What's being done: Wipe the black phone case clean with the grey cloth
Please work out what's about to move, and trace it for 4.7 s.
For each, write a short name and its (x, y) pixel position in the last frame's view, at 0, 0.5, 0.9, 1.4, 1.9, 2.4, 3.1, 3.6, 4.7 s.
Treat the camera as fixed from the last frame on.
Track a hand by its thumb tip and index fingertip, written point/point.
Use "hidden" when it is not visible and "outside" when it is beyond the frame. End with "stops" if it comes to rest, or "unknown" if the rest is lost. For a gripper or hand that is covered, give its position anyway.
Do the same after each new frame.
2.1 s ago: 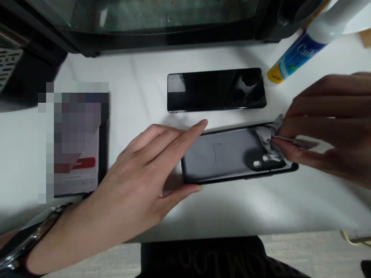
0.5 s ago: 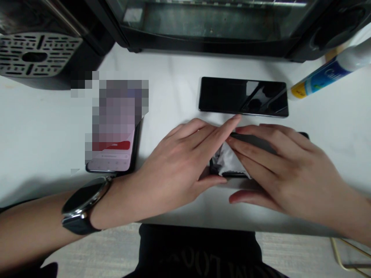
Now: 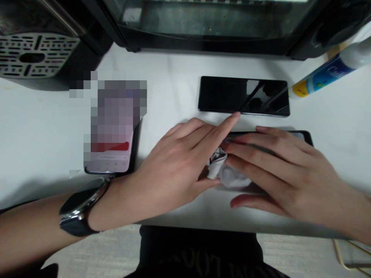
grey cloth: (227, 168) (225, 162) (223, 153) (224, 163) (275, 157) (225, 161) (266, 151) (229, 165) (261, 163)
left hand: (216, 170)/(248, 119) (221, 170)/(252, 118) (226, 175)/(253, 117) (224, 174)/(249, 118) (221, 174)/(251, 118) (220, 174)/(244, 119) (220, 173)/(251, 119) (217, 174)/(243, 123) (219, 175)/(239, 122)
right hand: (232, 200)/(224, 160) (233, 200)/(222, 163) (237, 190)/(227, 158) (241, 201)/(224, 171) (293, 194)/(301, 162) (231, 217)/(218, 167) (263, 201)/(274, 149) (247, 213)/(232, 174) (281, 200)/(266, 169)

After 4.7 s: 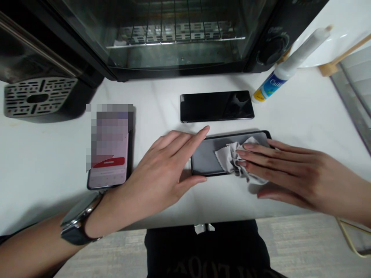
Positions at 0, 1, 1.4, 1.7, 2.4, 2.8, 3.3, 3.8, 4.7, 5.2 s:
grey cloth: (239, 160) (254, 152) (201, 163) (224, 162) (197, 162) (253, 152) (199, 160) (242, 153) (206, 159) (248, 151)
left hand: (205, 176)/(211, 129) (205, 174)/(214, 129) (198, 171)/(215, 127) (204, 174)/(214, 129) (195, 167)/(213, 126) (204, 172)/(210, 127) (198, 167)/(211, 127) (207, 175)/(212, 126) (206, 171)/(212, 124) (207, 170)/(212, 123)
right hand: (260, 189)/(242, 164) (272, 184)/(259, 158) (217, 206)/(200, 162) (244, 197)/(225, 170) (216, 206)/(194, 165) (271, 182)/(255, 163) (214, 204)/(194, 165) (250, 187)/(235, 153) (216, 200)/(197, 165) (253, 184)/(237, 152)

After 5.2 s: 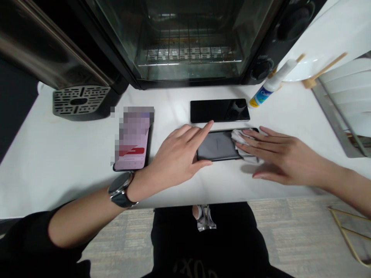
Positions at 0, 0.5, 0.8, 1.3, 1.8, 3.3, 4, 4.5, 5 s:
grey cloth: (245, 145) (248, 148) (233, 149) (248, 150) (206, 155) (247, 141) (235, 143) (248, 140) (205, 145)
left hand: (211, 162)/(216, 122) (211, 166)/(215, 126) (211, 165)/(221, 126) (209, 165)/(218, 123) (203, 162)/(216, 124) (210, 165)/(216, 127) (208, 163)/(218, 128) (210, 166)/(215, 128) (200, 158)/(216, 128)
right hand: (250, 174)/(236, 145) (254, 177)/(237, 154) (235, 178)/(220, 148) (257, 178)/(241, 153) (212, 191)/(199, 151) (225, 165)/(238, 138) (199, 169)/(225, 139) (225, 160)/(238, 135) (168, 199)/(196, 150)

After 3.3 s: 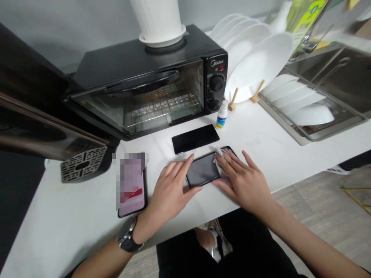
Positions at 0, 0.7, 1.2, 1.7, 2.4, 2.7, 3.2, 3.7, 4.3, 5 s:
grey cloth: (221, 158) (213, 161) (221, 156) (191, 170) (189, 170) (221, 162) (197, 179) (214, 169) (231, 168) (210, 179)
left hand: (200, 186)/(194, 154) (198, 185)/(195, 155) (200, 186)/(194, 155) (191, 182)/(194, 155) (190, 183)/(194, 154) (200, 189)/(196, 155) (198, 190)/(196, 156) (201, 193)/(197, 154) (201, 192)/(195, 154) (204, 196)/(196, 157)
right hand: (209, 182)/(214, 156) (190, 192)/(205, 160) (208, 178)/(214, 154) (170, 228)/(185, 176) (170, 226)/(186, 177) (209, 185)/(213, 160) (193, 219)/(194, 187) (221, 205)/(208, 172) (238, 190)/(222, 167) (221, 209)/(204, 184)

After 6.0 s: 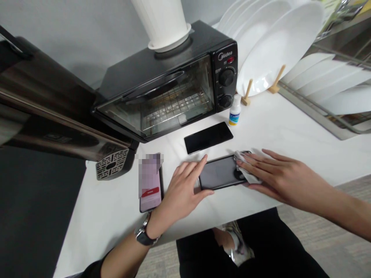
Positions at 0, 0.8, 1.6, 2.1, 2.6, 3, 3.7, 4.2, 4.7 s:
black phone case: (226, 171) (229, 172) (221, 182) (225, 171) (225, 172) (221, 174) (223, 173) (222, 171) (226, 173)
grey cloth: (245, 165) (239, 174) (247, 157) (208, 178) (218, 172) (241, 157) (226, 165) (219, 168) (204, 185)
left hand: (214, 191)/(209, 155) (215, 194)/(210, 156) (212, 185)/(214, 182) (205, 184)/(207, 191) (207, 184)/(210, 187) (208, 183)/(214, 181) (207, 184)/(209, 188) stops
right hand: (247, 186)/(235, 165) (256, 190)/(238, 180) (253, 176)/(246, 164) (217, 199)/(202, 188) (235, 183)/(215, 174) (246, 173)/(235, 159) (243, 178)/(226, 167) (227, 188)/(211, 176) (228, 195)/(208, 188)

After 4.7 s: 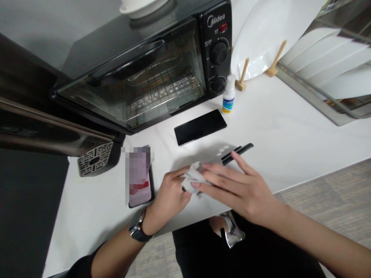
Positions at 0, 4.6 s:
grey cloth: (194, 178) (186, 182)
right hand: (220, 188)/(199, 181) (201, 198)/(180, 191)

